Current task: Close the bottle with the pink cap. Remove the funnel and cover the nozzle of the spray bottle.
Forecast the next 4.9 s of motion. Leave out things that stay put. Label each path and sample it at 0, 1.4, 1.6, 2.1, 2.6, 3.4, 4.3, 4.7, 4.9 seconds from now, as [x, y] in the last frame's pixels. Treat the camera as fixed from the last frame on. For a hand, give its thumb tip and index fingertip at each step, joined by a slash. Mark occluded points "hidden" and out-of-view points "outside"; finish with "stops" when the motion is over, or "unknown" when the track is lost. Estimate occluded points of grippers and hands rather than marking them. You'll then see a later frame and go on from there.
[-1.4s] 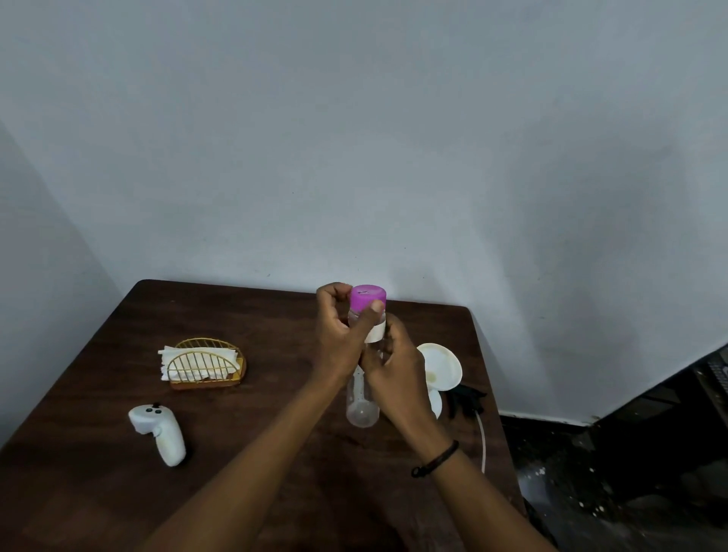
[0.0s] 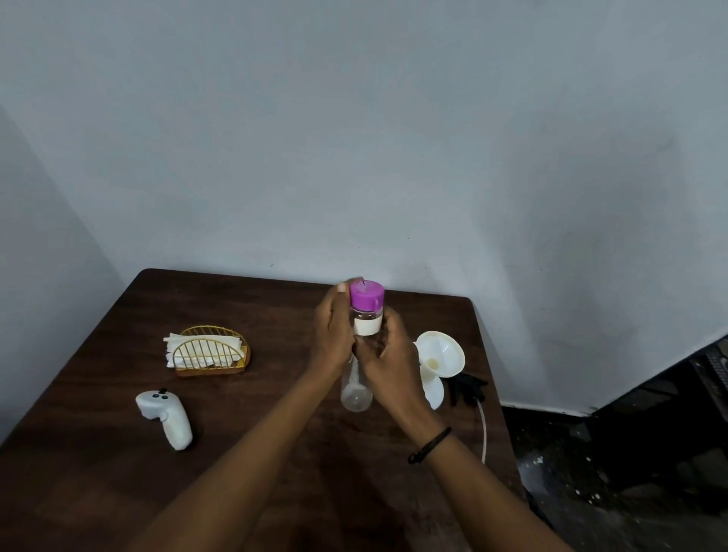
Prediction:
clear bottle with pink cap: [363, 344] [310, 357] [297, 363] [295, 366] stops
white plastic funnel: [438, 356] [438, 356] [438, 356] [438, 356] [438, 356] [435, 354] [432, 332] [378, 341] [366, 345]
left hand: [349, 286]/[364, 286] [321, 343]/[308, 318] [306, 351]/[292, 325] [308, 357]/[285, 327] [316, 350]/[285, 313] [405, 348]/[406, 340] [403, 324]/[406, 315] [356, 326]/[356, 322] [349, 335]/[345, 327]
right hand: [356, 331]/[365, 313] [306, 359]/[311, 332] [295, 364]/[299, 337] [290, 375]/[299, 344] [321, 363]/[327, 331] [467, 364]/[464, 345] [455, 347]/[457, 326] [398, 345]/[395, 332] [381, 353]/[381, 355]

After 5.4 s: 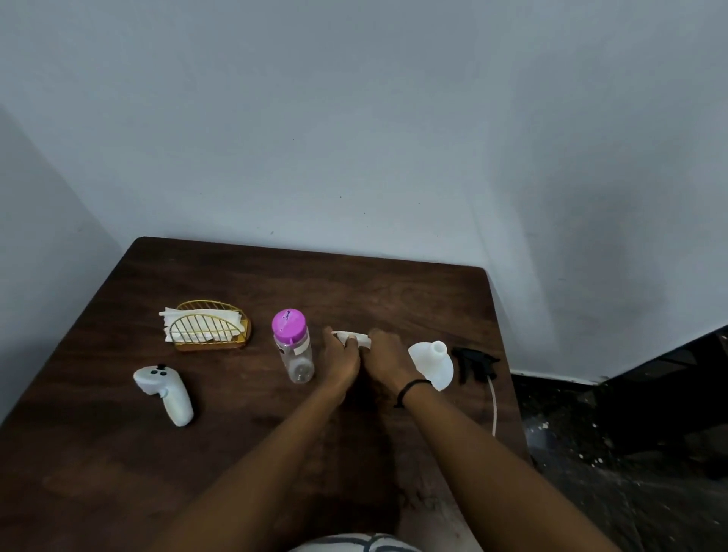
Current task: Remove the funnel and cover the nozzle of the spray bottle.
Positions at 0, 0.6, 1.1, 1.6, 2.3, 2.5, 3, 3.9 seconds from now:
white plastic funnel: [353, 340] [354, 348] [342, 354] stops
black trigger spray head with tube: [475, 363] [475, 363] [475, 363] [478, 365] [507, 257] [494, 258] [446, 306] [439, 331]
left hand: [350, 337]/[332, 327] [359, 345]/[329, 327] [436, 344]/[421, 316] [444, 366]/[427, 331] [438, 365]/[429, 349] [438, 364]/[427, 349] [438, 362]/[428, 346] [432, 362]/[437, 338]
right hand: [361, 343]/[367, 346] [373, 340]/[377, 343] [482, 326]/[483, 326] [484, 376]/[491, 368] [496, 277]/[511, 258] [482, 278]/[501, 257] [436, 324]/[453, 306] [431, 351]/[434, 336]

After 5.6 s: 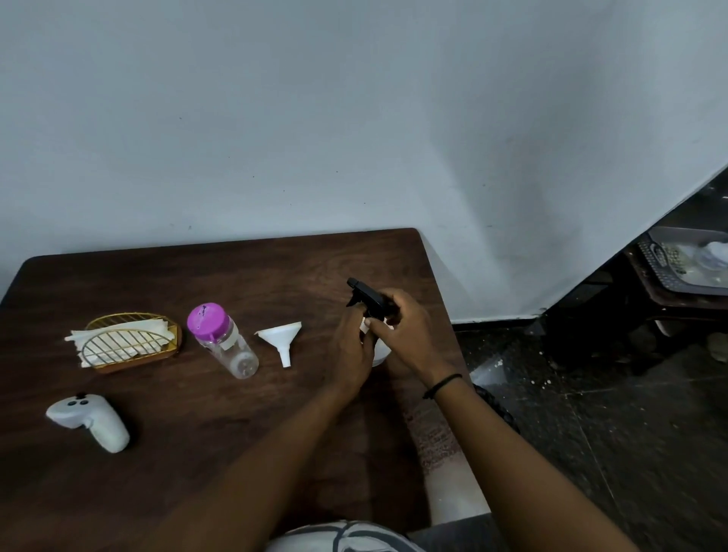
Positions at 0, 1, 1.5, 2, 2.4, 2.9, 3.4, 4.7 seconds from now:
right hand: [368, 321]/[376, 300] [365, 319]/[372, 308] [362, 320]/[376, 314] [364, 315]/[381, 289] [365, 317]/[381, 308] [364, 323]/[373, 313] stops

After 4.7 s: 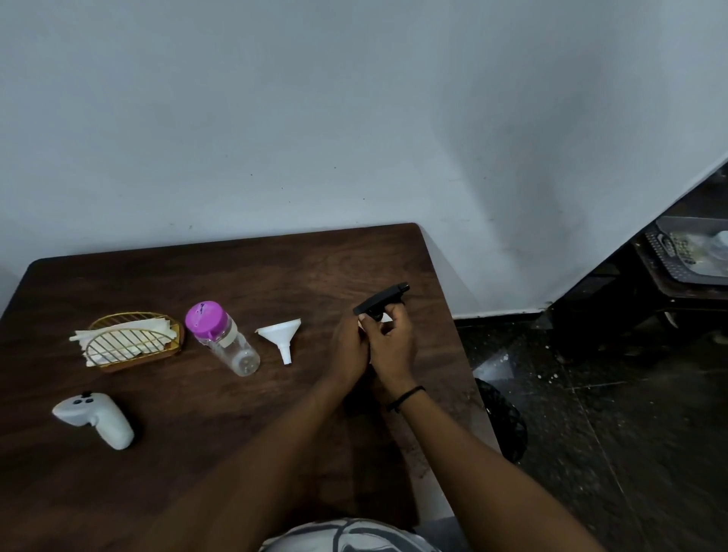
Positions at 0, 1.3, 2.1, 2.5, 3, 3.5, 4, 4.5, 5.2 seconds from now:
black trigger spray head with tube: [381, 302] [388, 303] [389, 305] [389, 305] [393, 303] [397, 301] [379, 378] [376, 430] [372, 426]
white spray bottle body: [375, 338] [379, 349] [375, 350] [376, 347] [370, 346] [375, 344] [417, 456] [452, 513] [445, 508]
left hand: [367, 323]/[376, 319] [372, 330]/[374, 323] [368, 334]/[373, 326] [369, 330]/[373, 329] [372, 342]/[382, 332] [344, 339]/[343, 315] [299, 344]/[307, 332] [291, 366]/[297, 356] [280, 366]/[286, 358]
right hand: [360, 314]/[371, 307] [367, 322]/[371, 313] [370, 325]/[377, 314] [373, 327]/[395, 310] [360, 309]/[394, 289] [374, 301]/[385, 293] [363, 404]/[363, 400] [367, 453]/[372, 440] [363, 449]/[369, 435]

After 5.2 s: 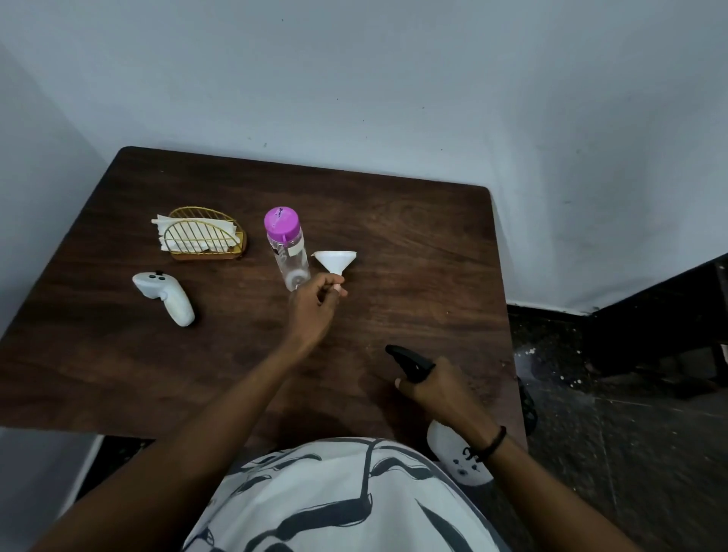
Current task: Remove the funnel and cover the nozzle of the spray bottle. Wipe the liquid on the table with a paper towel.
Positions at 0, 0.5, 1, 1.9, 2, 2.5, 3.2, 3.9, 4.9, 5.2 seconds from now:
black trigger spray head with tube: [409, 362] [423, 342] [443, 254] [437, 246] stops
white spray bottle body: [458, 453] [461, 430] [419, 293] [419, 284] stops
folded white paper towel: hidden hidden hidden hidden hidden hidden [172, 221] [170, 216] [153, 184] [152, 158]
left hand: [336, 287]/[342, 281] [341, 287]/[347, 279] [347, 286]/[352, 281] [359, 226]/[364, 214] [335, 203]/[342, 192] [122, 178]/[123, 165] [157, 231]/[156, 218] [148, 218]/[149, 215] [107, 161]/[106, 154] [102, 131]/[100, 124]
right hand: [396, 380]/[403, 371] [410, 362]/[418, 369] [416, 255]/[423, 250] [395, 226]/[400, 204] [361, 200]/[358, 187] [202, 185]/[187, 174] [191, 213]/[195, 225] [185, 210]/[190, 213] [185, 215]/[194, 180] [172, 188]/[194, 167]

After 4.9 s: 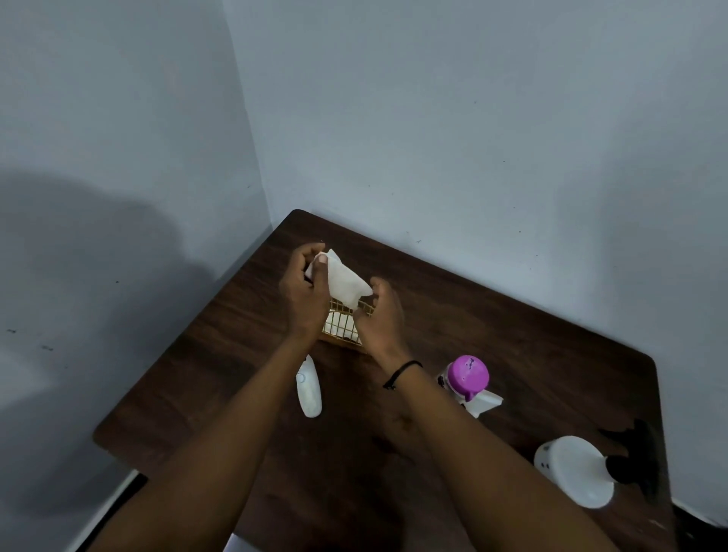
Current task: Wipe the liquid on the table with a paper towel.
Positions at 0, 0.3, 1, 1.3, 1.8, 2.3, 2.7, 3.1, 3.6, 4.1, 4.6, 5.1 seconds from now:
folded white paper towel: [342, 279] [359, 263] [467, 315] [560, 411] [492, 516] [475, 538] [479, 486] [477, 501] [477, 485] [484, 491] [489, 472] [452, 480]
left hand: [322, 257]/[320, 247] [336, 238]/[336, 230] [411, 278]/[427, 265] [511, 388]/[509, 368] [468, 479]/[463, 472] [463, 495]/[464, 493] [466, 503]/[468, 490] [467, 477]/[476, 461] [458, 467]/[469, 453] [450, 498]/[464, 478] [451, 473]/[451, 452] [432, 474]/[445, 446]
right hand: [354, 310]/[371, 278] [363, 293]/[381, 272] [497, 335]/[489, 334] [584, 420]/[576, 408] outside/[517, 542] outside/[488, 540] [492, 533]/[481, 514] outside/[480, 548] [484, 543]/[481, 513] [484, 542]/[482, 516] [496, 505]/[489, 486] [450, 513]/[444, 491]

